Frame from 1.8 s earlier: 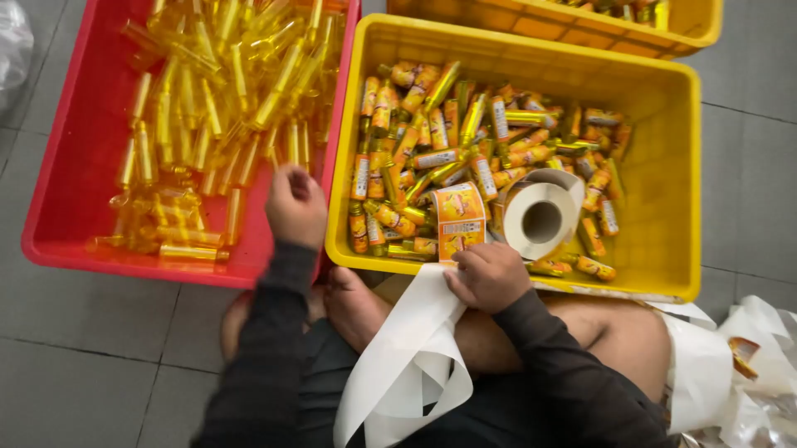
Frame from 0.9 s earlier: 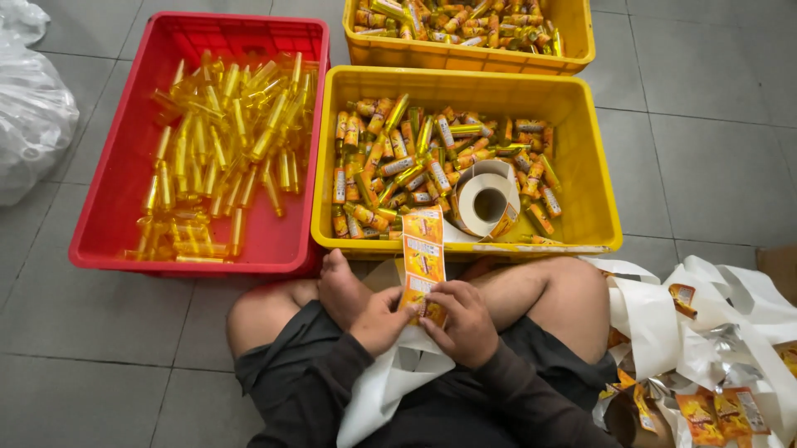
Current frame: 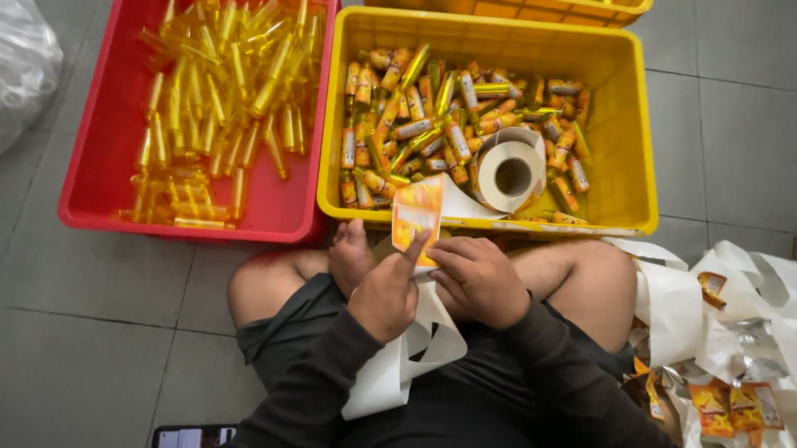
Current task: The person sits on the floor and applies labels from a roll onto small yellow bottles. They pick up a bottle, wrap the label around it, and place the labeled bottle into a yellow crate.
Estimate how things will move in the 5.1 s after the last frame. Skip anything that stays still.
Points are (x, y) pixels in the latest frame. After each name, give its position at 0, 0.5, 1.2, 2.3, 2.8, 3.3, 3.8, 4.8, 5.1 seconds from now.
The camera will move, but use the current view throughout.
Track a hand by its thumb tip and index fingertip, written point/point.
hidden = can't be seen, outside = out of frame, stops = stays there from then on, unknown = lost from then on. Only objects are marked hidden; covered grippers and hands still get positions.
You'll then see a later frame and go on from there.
white label backing strip: (423, 311) (419, 293) (417, 269) (476, 305) stops
orange sticker label: (416, 239) (401, 227) (411, 203) (311, 200) (348, 211) (470, 195) (528, 213) (514, 211) (509, 208)
small yellow bottle: (238, 193) (238, 193) (238, 193) (238, 193) (245, 173) (343, 193) (477, 210) (494, 194) (498, 191)
orange sticker label: (418, 202) (412, 193) hidden (425, 182) stops
left hand: (411, 281)/(427, 233) (408, 287)/(415, 234) (393, 284)/(393, 228) (263, 215)/(246, 170) (257, 188)/(249, 188) (363, 204)/(345, 181) (466, 206)/(472, 182) (479, 202)/(484, 171) (478, 202)/(482, 170)
right hand: (430, 271)/(426, 252) (422, 266)/(414, 251) (448, 233)/(441, 234) (319, 203)/(318, 217) (361, 211)/(356, 213) (484, 196)/(476, 191) (529, 218)/(528, 201) (513, 214)/(515, 202) (509, 211)/(512, 200)

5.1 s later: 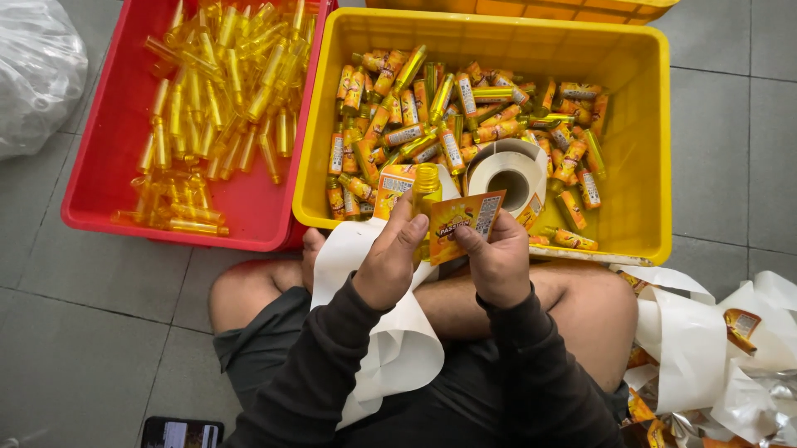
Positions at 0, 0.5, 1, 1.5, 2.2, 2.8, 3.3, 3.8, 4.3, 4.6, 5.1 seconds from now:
orange sticker label: (463, 225) (460, 224) (456, 222) (455, 224) (442, 223) (426, 222) (423, 227) (421, 226) (419, 226) stops
small yellow bottle: (425, 209) (426, 210) (429, 210) (433, 215) (426, 215) (407, 215) stops
left hand: (408, 221)/(423, 185) (429, 227)/(434, 180) (434, 231)/(441, 182) (450, 261)/(446, 200) (441, 260)/(436, 195) (420, 221)/(419, 194) (424, 252)/(412, 194) (420, 228)/(416, 187) (416, 226)/(414, 192) (423, 249)/(404, 192) (428, 241)/(414, 197)
right hand: (462, 229)/(469, 216) (459, 229)/(466, 217) (453, 227)/(459, 216) (485, 210)/(468, 222) (475, 208)/(454, 216) (463, 214)/(453, 231) (452, 225)/(439, 226) (437, 231)/(437, 241) (433, 233)/(436, 245) (439, 231)/(440, 242) (434, 231)/(433, 244)

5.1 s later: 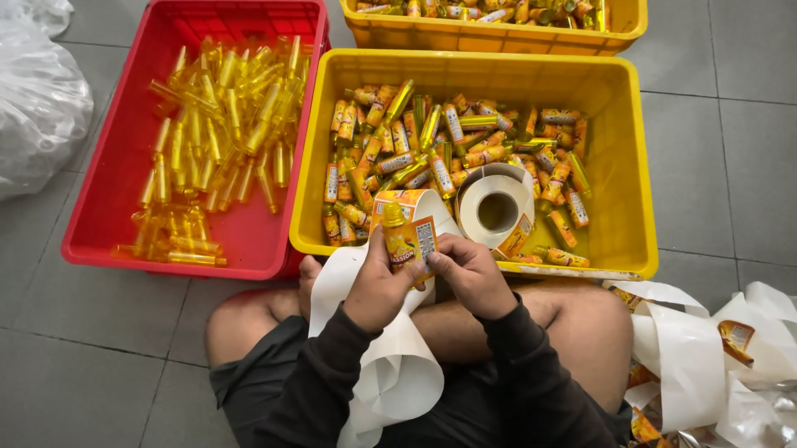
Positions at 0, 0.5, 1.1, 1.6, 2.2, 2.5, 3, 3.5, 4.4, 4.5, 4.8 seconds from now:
white label backing strip: (398, 351) (398, 351) (398, 351) (398, 351) (398, 351) (398, 351) (398, 351) (398, 351) (401, 326) stops
orange sticker label: (408, 245) (411, 242) (406, 240) (405, 240) (409, 235) (409, 231) (401, 228) (401, 232) (393, 188) (393, 188) hidden
small yellow bottle: (401, 243) (404, 237) (401, 236) (401, 237) (407, 230) (407, 225) (398, 224) (398, 227) (394, 190) (394, 190) hidden
orange sticker label: (380, 215) (380, 215) (380, 215) (380, 215) (380, 215) (380, 215) (380, 215) (380, 215) (360, 228) (358, 228) (359, 243)
left hand: (421, 263)/(406, 222) (415, 261)/(405, 221) (409, 264)/(401, 218) (411, 262)/(403, 220) (410, 254)/(402, 220) (415, 252)/(403, 215) (413, 231)/(409, 222) (407, 215)/(409, 222) (372, 243)/(354, 210) (364, 248)/(348, 212) (357, 288)/(331, 250)
right hand: (426, 253)/(426, 266) (430, 252)/(429, 263) (426, 255)/(422, 262) (420, 262)/(420, 265) (422, 256)/(424, 259) (423, 252)/(426, 253) (419, 249)/(421, 247) (419, 251)/(421, 240) (432, 220)/(433, 196) (433, 223)/(438, 198) (417, 250)/(420, 233)

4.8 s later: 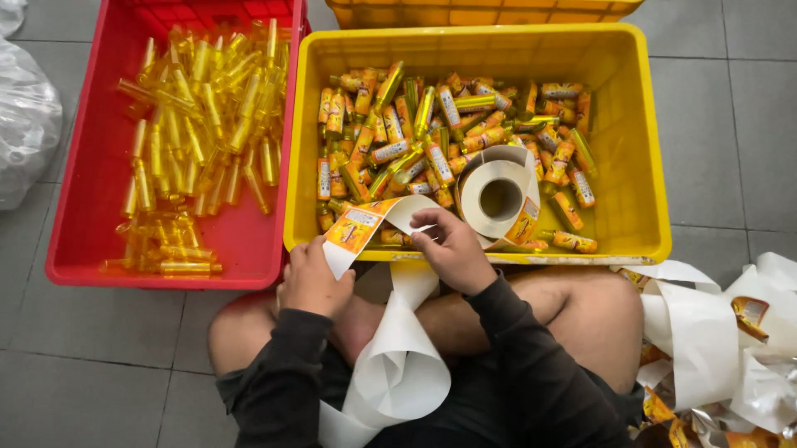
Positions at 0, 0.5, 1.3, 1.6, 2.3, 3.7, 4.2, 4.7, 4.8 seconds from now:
white label backing strip: (401, 317) (401, 322) (407, 327) (408, 324) (399, 307) (418, 288) stops
orange sticker label: (352, 230) (375, 250) (402, 242) (400, 242) (402, 228) (266, 170) (269, 189) (455, 219) (460, 219)
small yellow bottle: (257, 188) (257, 188) (257, 188) (257, 188) (257, 188) hidden hidden (361, 202) (369, 194)
left hand: (353, 276)/(324, 238) (381, 290)/(344, 258) (397, 294)/(410, 279) (394, 298)/(406, 274) (378, 309)/(393, 259) (302, 210)/(294, 178) (277, 192)/(256, 182) (368, 223)/(368, 199) (389, 221)/(382, 197)
right hand: (414, 235)/(416, 217) (392, 264)/(399, 238) (406, 282)/(398, 268) (410, 273)/(397, 266) (407, 270)/(408, 267) (277, 170)/(279, 167) (281, 205)/(283, 187) (457, 226)/(468, 210) (463, 223)/(474, 206)

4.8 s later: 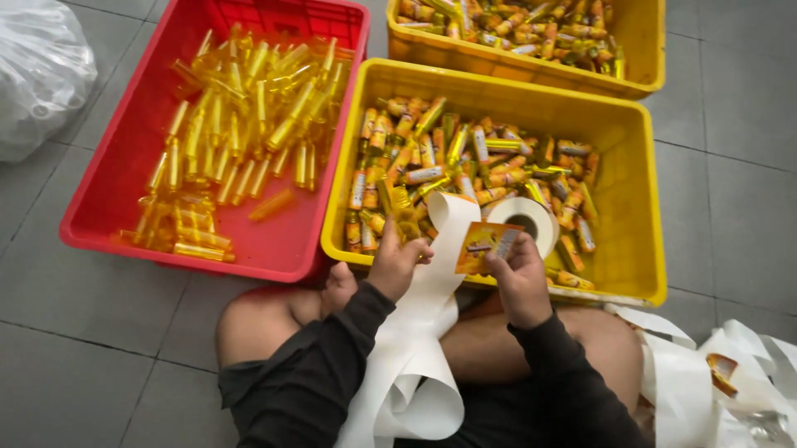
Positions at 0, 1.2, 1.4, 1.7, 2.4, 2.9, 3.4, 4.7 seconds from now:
orange sticker label: (488, 249) (489, 232) (487, 233) (485, 235) (473, 238) (469, 237) (462, 237) (458, 236)
small yellow bottle: (402, 214) (441, 224) (442, 226) (443, 229) (436, 227) (438, 229) (441, 223) (445, 225)
left hand: (418, 242)/(414, 219) (442, 232)/(437, 211) (445, 231)/(438, 213) (446, 237)/(441, 218) (436, 230)/(434, 209) (436, 231)/(435, 211) (436, 225)/(431, 210) (450, 242)/(451, 219)
right hand: (490, 253)/(502, 239) (493, 232)/(503, 220) (492, 235)/(500, 223) (490, 238)/(500, 227) (475, 238)/(487, 225) (473, 238)/(483, 225) (464, 242)/(475, 226) (459, 245)/(470, 227)

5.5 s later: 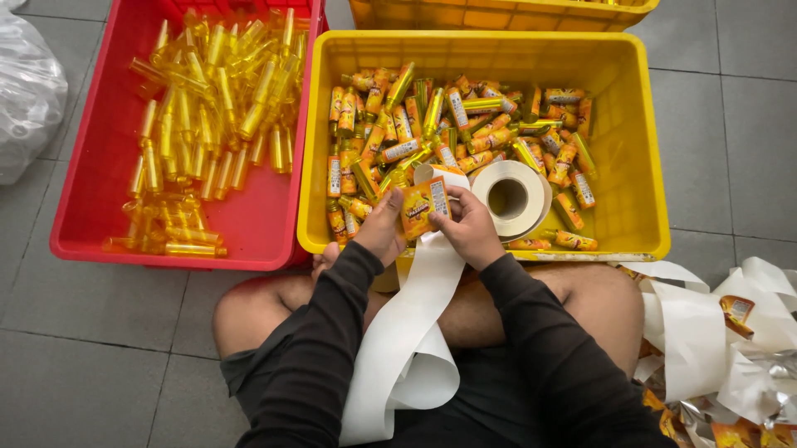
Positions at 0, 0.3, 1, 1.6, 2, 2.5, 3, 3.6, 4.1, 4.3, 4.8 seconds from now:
orange sticker label: (423, 207) (422, 203) (420, 205) (416, 201) (412, 200) (409, 208) (407, 210) (404, 209) (401, 211) (399, 217) (393, 206)
left hand: (399, 186)/(418, 182) (421, 223)/(412, 184) (418, 211)/(409, 182) (404, 196)/(406, 181) (408, 212)/(400, 182) (400, 196)/(404, 186) (399, 199)/(400, 186) (405, 213)/(400, 185) (406, 217)/(404, 191) (402, 210)/(406, 198) (413, 221)/(384, 182)
right hand: (431, 214)/(440, 186) (433, 213)/(440, 187) (436, 212)/(443, 187) (441, 207)/(449, 185) (445, 204)/(450, 186) (449, 200)/(449, 186) stops

